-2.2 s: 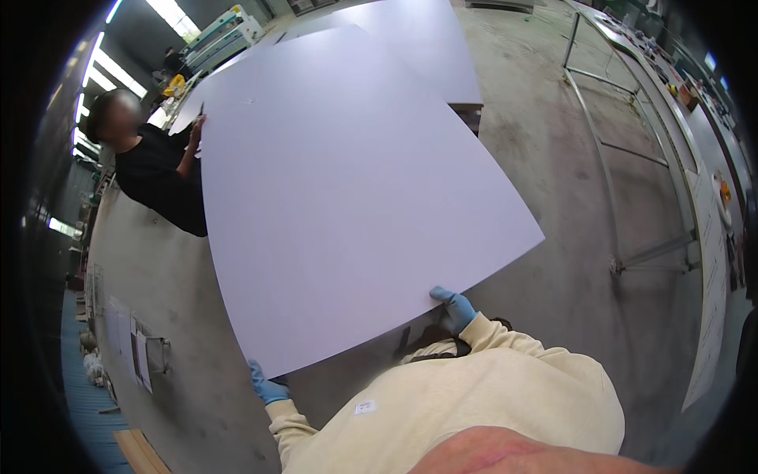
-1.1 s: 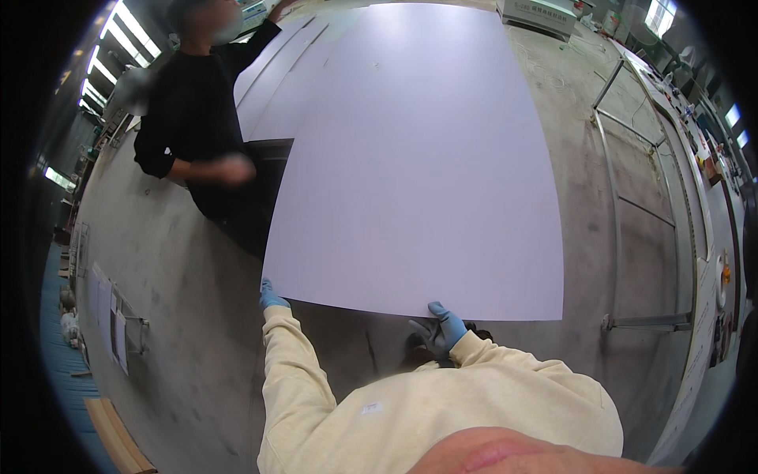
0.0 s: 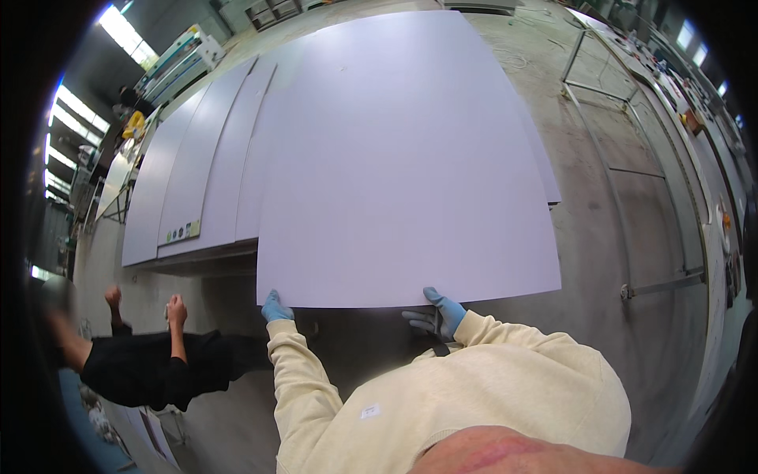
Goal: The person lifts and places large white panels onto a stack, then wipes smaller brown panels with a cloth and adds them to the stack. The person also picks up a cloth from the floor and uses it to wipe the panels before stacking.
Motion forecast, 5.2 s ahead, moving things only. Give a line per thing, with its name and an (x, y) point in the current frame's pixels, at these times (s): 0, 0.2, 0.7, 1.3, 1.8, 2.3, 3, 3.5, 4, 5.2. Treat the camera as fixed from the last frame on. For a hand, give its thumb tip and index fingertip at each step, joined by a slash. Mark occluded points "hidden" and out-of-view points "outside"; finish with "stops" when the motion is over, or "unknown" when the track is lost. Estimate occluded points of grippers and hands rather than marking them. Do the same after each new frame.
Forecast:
large white panel: (397, 148) (401, 136) (416, 135) (416, 135) (406, 126) (418, 130) (402, 133) (389, 144) (369, 146) (349, 164)
left hand: (274, 288)/(273, 287) (275, 268)/(275, 270) (283, 250)/(286, 251) (277, 254)/(283, 256) (275, 256)/(283, 258) (272, 257)/(278, 259) (299, 255)/(304, 256) (291, 252)/(294, 252) (281, 254)/(285, 254) (271, 261)/(279, 261)
right hand: (426, 285)/(412, 294) (429, 260)/(415, 269) (442, 231)/(429, 246) (474, 262)/(466, 272) (565, 226)/(546, 226) (546, 231)/(542, 235) (557, 222)/(552, 227) (557, 223)/(552, 232) (545, 235)/(539, 246) (491, 230)/(486, 241)

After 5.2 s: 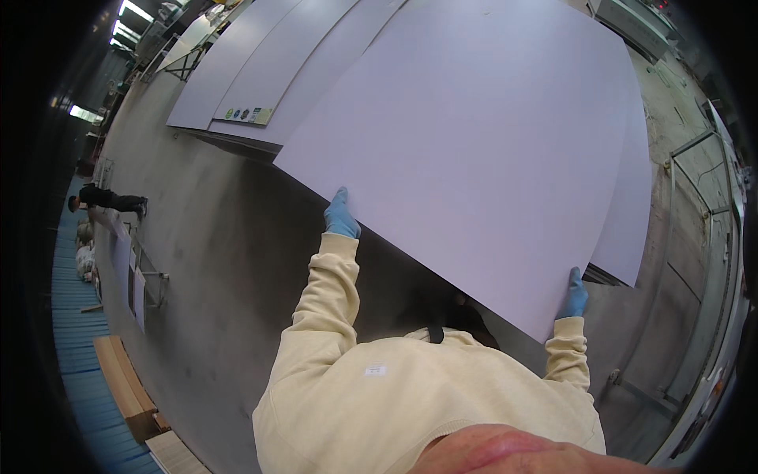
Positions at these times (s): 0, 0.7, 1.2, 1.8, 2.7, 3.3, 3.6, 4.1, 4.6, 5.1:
large white panel: (480, 124) (413, 115) (387, 102) (375, 95) (413, 98) (415, 101) (418, 101) (426, 95) (440, 91) (413, 112)
left hand: (343, 184)/(351, 186) (256, 131)/(260, 130) (246, 197)/(252, 205) (223, 169)/(223, 180) (247, 97)/(235, 109) (275, 76)/(258, 83) (280, 71)/(263, 77) (285, 64)/(269, 71) (285, 62)/(269, 70) (241, 93)/(238, 94)
right hand: (574, 267)/(563, 273) (429, 263)/(421, 259) (297, 261)/(308, 261) (450, 160)/(474, 143) (428, 164)/(458, 160) (437, 165)/(466, 164) (441, 164)/(471, 164) (445, 163)/(475, 164) (446, 163)/(476, 165) (463, 172)/(495, 175)

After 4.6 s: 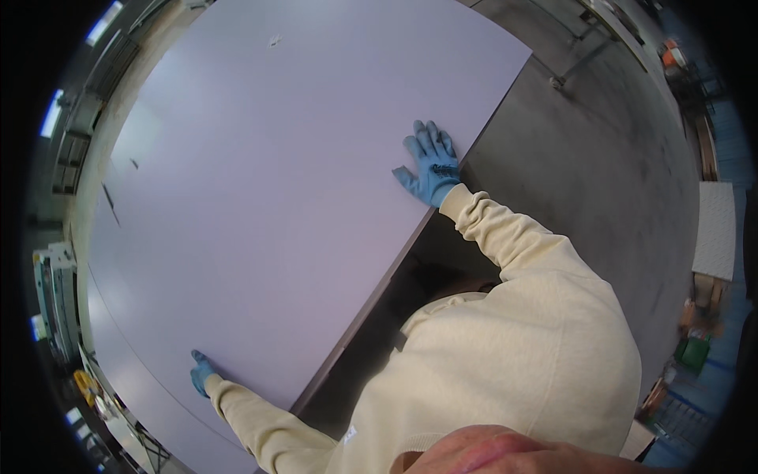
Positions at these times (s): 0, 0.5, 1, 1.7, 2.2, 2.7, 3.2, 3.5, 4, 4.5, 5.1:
large white panel: (267, 172) (289, 206) (286, 195) (294, 200) (258, 191) (224, 183) stops
left hand: (193, 348)/(197, 370) (225, 410)/(225, 414) (252, 394)/(252, 405) (262, 398)/(259, 409) (275, 398)/(268, 417) (391, 428)/(387, 429) (391, 472)/(394, 468) (435, 468)/(437, 461) outside outside outside
right hand: (400, 168)/(412, 138) (407, 156)/(417, 126) (407, 148)/(417, 118) (409, 148)/(417, 121) (409, 130)/(417, 106) (339, 379)/(320, 371) (308, 448)/(301, 437) outside outside outside outside

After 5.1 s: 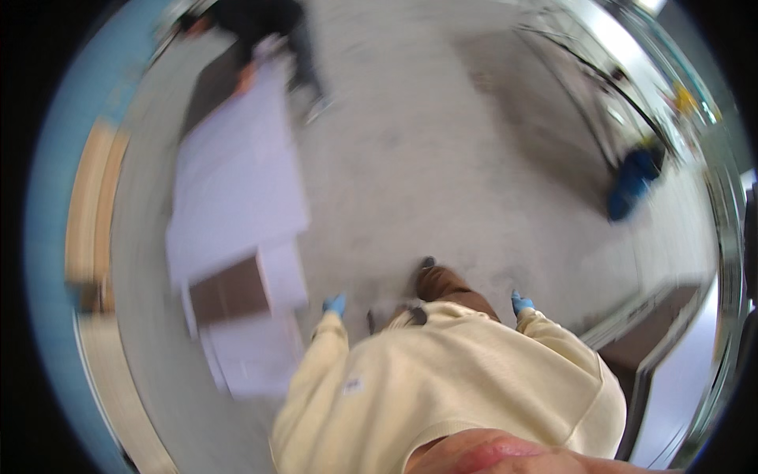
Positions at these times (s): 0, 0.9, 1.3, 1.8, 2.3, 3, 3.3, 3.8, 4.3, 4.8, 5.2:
beige cloth: (483, 82) (483, 82) (483, 82) (483, 82) (483, 82) (478, 92) (476, 96) (476, 96) (479, 91) (526, 90) (581, 77)
left hand: (343, 293)/(342, 300) (369, 145)/(363, 149) (447, 90)/(444, 94) (480, 75)/(474, 75) (495, 70)/(486, 68) (477, 65)/(472, 64) (457, 60)/(450, 61) (490, 54)/(485, 53) (492, 48)/(491, 47) (489, 51)/(485, 51) (521, 44)/(517, 44)
right hand: (510, 290)/(515, 300) (504, 164)/(504, 178) (536, 158)/(536, 168) (518, 69)/(518, 71) (491, 74)/(491, 72) (486, 69)/(490, 67) (504, 66)/(510, 73) (514, 75)/(516, 77) (503, 79)/(505, 79) (532, 63)/(538, 69) (583, 59)/(592, 62)

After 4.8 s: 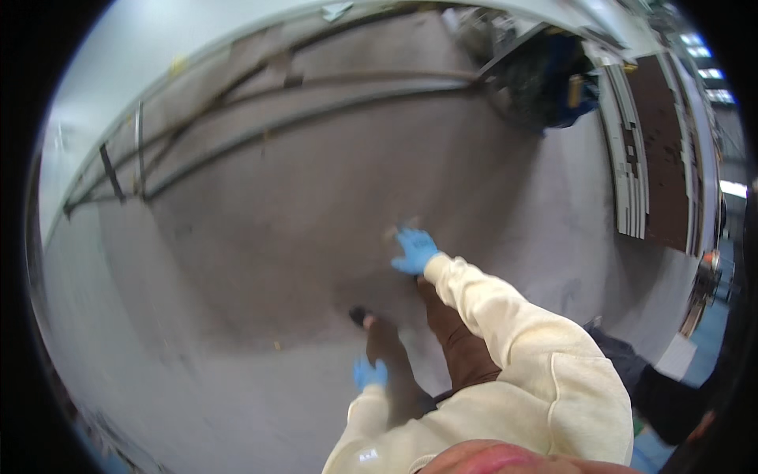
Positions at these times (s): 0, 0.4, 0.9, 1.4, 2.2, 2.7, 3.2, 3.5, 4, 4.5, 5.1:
beige cloth: (400, 233) (505, 158) outside outside hidden hidden hidden hidden hidden hidden hidden
left hand: (379, 360)/(366, 357) (365, 307)/(348, 305) (376, 206)/(356, 213) (571, 53)/(561, 29) (665, 107)/(664, 96) (677, 114)/(675, 105) (670, 70)/(669, 64) (672, 56)/(671, 52) (635, 26)/(629, 21) outside (615, 4)/(608, 1)
right hand: (397, 261)/(399, 233) (556, 193)/(564, 155) outside (616, 75)/(613, 74) (633, 174)/(628, 179) (662, 170)/(658, 173) (668, 106)/(664, 108) (675, 77)/(671, 77) (668, 51)/(665, 52) (657, 21)/(654, 23) (663, 28)/(661, 30)

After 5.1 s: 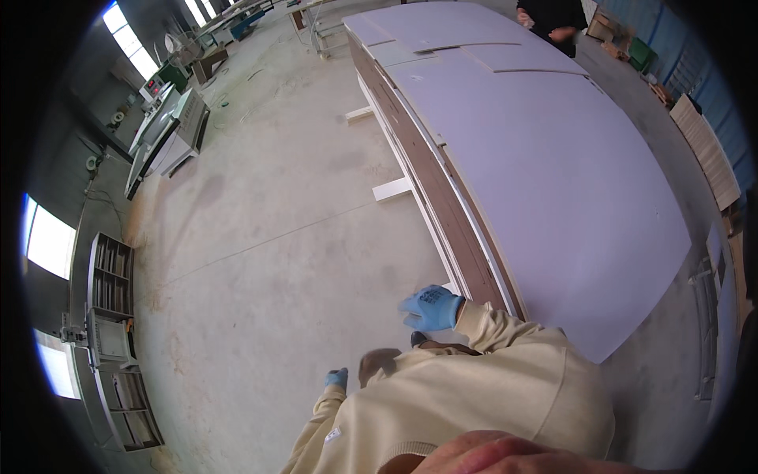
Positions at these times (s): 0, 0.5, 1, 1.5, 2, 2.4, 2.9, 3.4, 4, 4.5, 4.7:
smaller white panel with brown back: (444, 26) (444, 26) (444, 26) (444, 26) (445, 39) (441, 43) (432, 45) (418, 43) stops
left hand: (347, 365)/(343, 371) (306, 293)/(300, 302) (331, 135)/(333, 137) (380, 55)/(383, 57) (395, 42)/(400, 49) (394, 37)/(396, 41) (382, 34)/(386, 38) (373, 38)/(374, 43) (367, 38)/(368, 42) (358, 33)/(359, 38) (358, 29)/(362, 30)
right hand: (408, 321)/(405, 311) (352, 205)/(354, 202) (364, 133)/(369, 130) (414, 69)/(417, 67) (434, 57)/(436, 65) (437, 61)/(444, 69) (415, 53)/(412, 61) (404, 55)/(403, 64) (400, 57)/(401, 65) stops

